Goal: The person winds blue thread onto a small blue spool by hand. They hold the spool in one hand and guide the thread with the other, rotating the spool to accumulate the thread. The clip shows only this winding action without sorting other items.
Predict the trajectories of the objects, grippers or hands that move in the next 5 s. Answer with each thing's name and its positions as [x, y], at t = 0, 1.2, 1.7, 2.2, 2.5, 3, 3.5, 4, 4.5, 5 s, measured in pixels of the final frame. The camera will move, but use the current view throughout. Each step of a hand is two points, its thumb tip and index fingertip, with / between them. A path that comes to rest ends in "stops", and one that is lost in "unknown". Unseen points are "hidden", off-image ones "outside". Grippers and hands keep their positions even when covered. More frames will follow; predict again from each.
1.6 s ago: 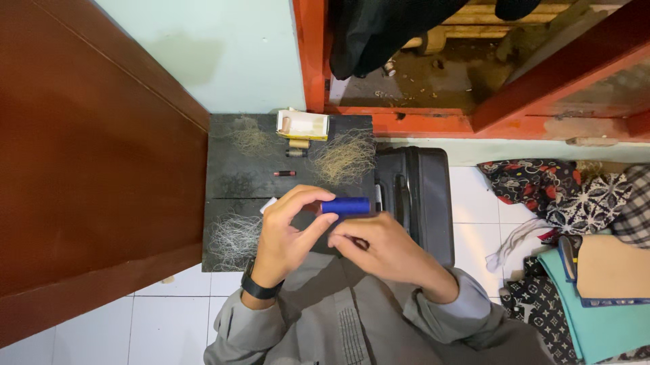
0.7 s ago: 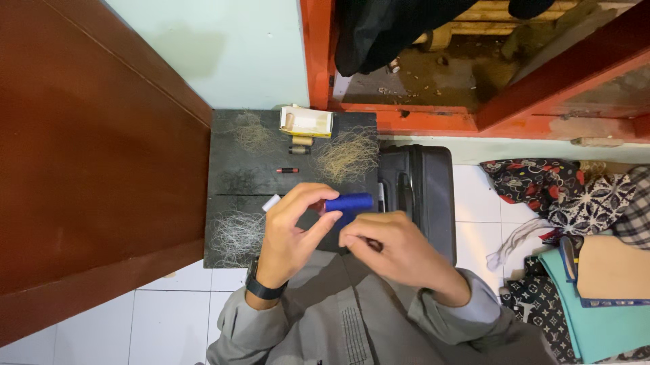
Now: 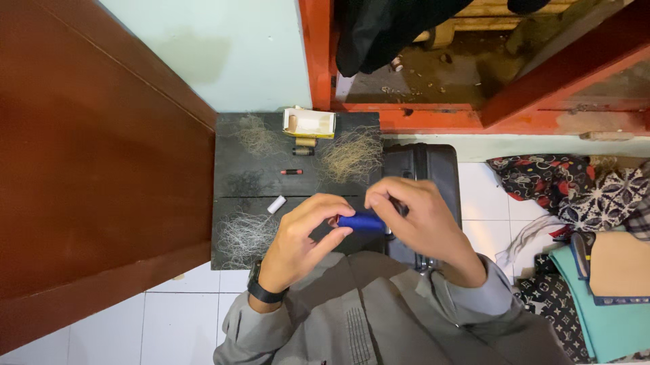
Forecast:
blue thread spool: [361, 221] [353, 210] [349, 215] [351, 212] [347, 208] [359, 224] [346, 205] [357, 224] [343, 204] [351, 219]
left hand: [349, 233]/[348, 212] [342, 223]/[343, 201] [339, 225]/[338, 204] [342, 224]/[341, 204] [339, 219]/[337, 198] [347, 235]/[350, 215] [337, 218]/[335, 197] [344, 236]/[347, 216] [334, 217]/[332, 196] [337, 230]/[340, 211]
right hand: [374, 199]/[373, 203] [370, 222]/[369, 223] [354, 227]/[350, 217] [370, 219]/[370, 223] [350, 244]/[352, 241] [370, 190]/[370, 197] [349, 245]/[351, 243] [370, 193]/[368, 196] [357, 239]/[357, 238] [366, 199]/[365, 202]

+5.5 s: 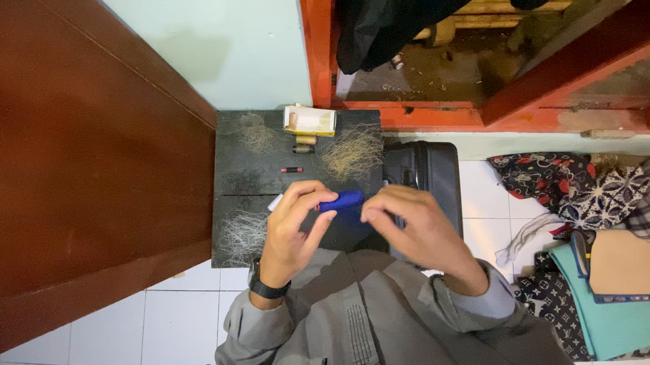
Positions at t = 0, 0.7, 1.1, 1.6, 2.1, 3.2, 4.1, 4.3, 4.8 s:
blue thread spool: [340, 201] [347, 221] [333, 204] [346, 220] [345, 211] [336, 201] [340, 202] [335, 203] [334, 205]
left hand: [333, 214]/[331, 195] [334, 233]/[339, 214] [325, 216]/[323, 197] [334, 233]/[337, 217] [335, 226]/[334, 208] [329, 215]/[327, 196] [331, 214]/[330, 195] [327, 212]/[327, 195] [324, 214]/[322, 197]
right hand: [369, 216]/[369, 216] [375, 197]/[376, 203] [356, 231]/[358, 232] [367, 202]/[367, 205] [376, 223]/[378, 226] [360, 229]/[361, 228] [362, 229]/[366, 230] [344, 246]/[350, 245] [377, 203]/[371, 171]

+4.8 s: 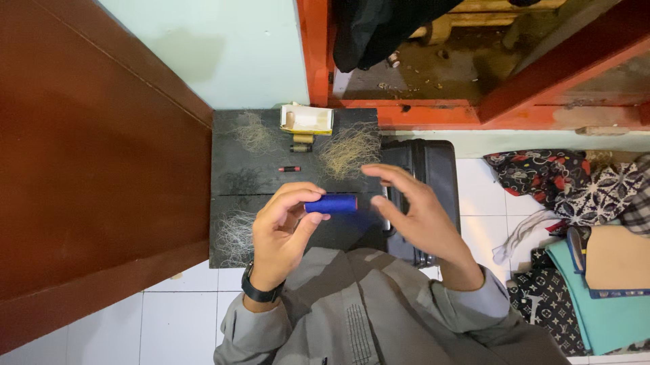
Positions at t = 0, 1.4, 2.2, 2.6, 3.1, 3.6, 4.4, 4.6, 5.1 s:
blue thread spool: [331, 204] [360, 229] [372, 235] [374, 202] [375, 233] [371, 200] [365, 204] [367, 189] [362, 217]
left hand: [321, 214]/[318, 196] [341, 202]/[340, 212] [351, 207]/[351, 212] [357, 214]/[354, 218] [352, 214]/[354, 218] [352, 216]/[350, 219] [350, 213]/[347, 216] [352, 216]/[348, 219] [348, 212]/[344, 215]
right hand: [374, 201]/[367, 170] [371, 235]/[364, 216] [387, 240]/[376, 222] [381, 212]/[385, 192] [388, 243]/[384, 220] [378, 211]/[383, 191] [372, 213]/[376, 195] [375, 204]/[381, 186] [369, 220]/[371, 206]

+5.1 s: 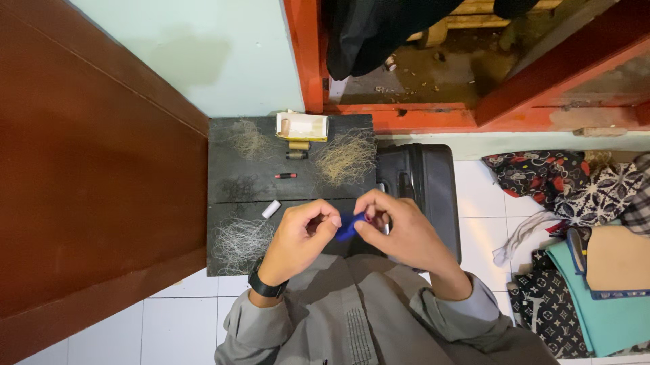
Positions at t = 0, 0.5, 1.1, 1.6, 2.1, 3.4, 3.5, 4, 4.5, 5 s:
blue thread spool: [351, 226] [359, 217] [356, 194] [351, 244] [351, 209] [348, 207] [349, 197] [352, 234] [353, 211] [352, 212]
right hand: [359, 228]/[361, 215] [372, 231]/[378, 216] [364, 208]/[375, 192] [360, 245]/[352, 230] [361, 219]/[362, 199] [353, 216]/[360, 197] [357, 208]/[365, 191] [357, 231]/[352, 220] [365, 219]/[363, 200] [354, 218]/[358, 202]

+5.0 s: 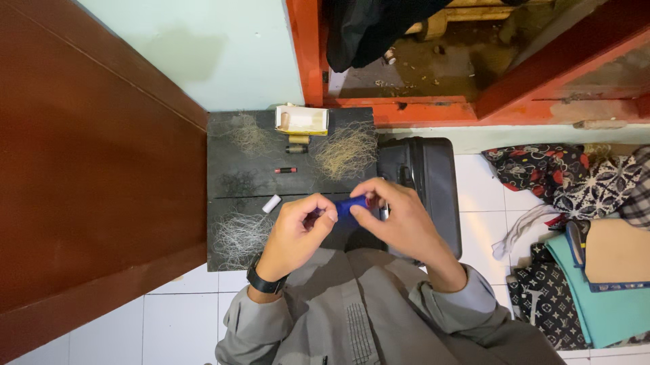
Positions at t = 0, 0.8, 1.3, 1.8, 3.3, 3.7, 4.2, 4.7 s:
blue thread spool: [351, 206] [354, 211] [356, 218] [351, 202] [358, 228] [354, 188] [361, 225] [355, 190]
right hand: [354, 212]/[358, 196] [359, 216]/[361, 199] [368, 220]/[361, 207] [355, 208]/[360, 193] [368, 223]/[359, 213] [360, 196]/[366, 180] [370, 214]/[360, 212] [358, 198]/[367, 183]

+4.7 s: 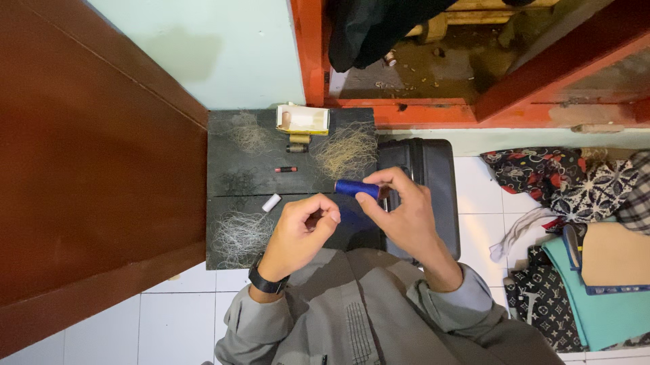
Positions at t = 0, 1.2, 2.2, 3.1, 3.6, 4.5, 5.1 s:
blue thread spool: [357, 189] [349, 187] [330, 194] [335, 197] [348, 164] [329, 186] [341, 154]
left hand: [338, 215]/[334, 220] [321, 201]/[319, 203] [310, 172]/[308, 177] [327, 173]/[322, 177] [323, 180]/[315, 183] [308, 173]/[307, 179] [316, 181]/[310, 185]
right hand: [360, 197]/[370, 182] [354, 199]/[363, 185] [339, 192]/[338, 183] [336, 200]/[340, 187] [347, 177]/[362, 163] [340, 190]/[342, 175] [338, 167]/[356, 154]

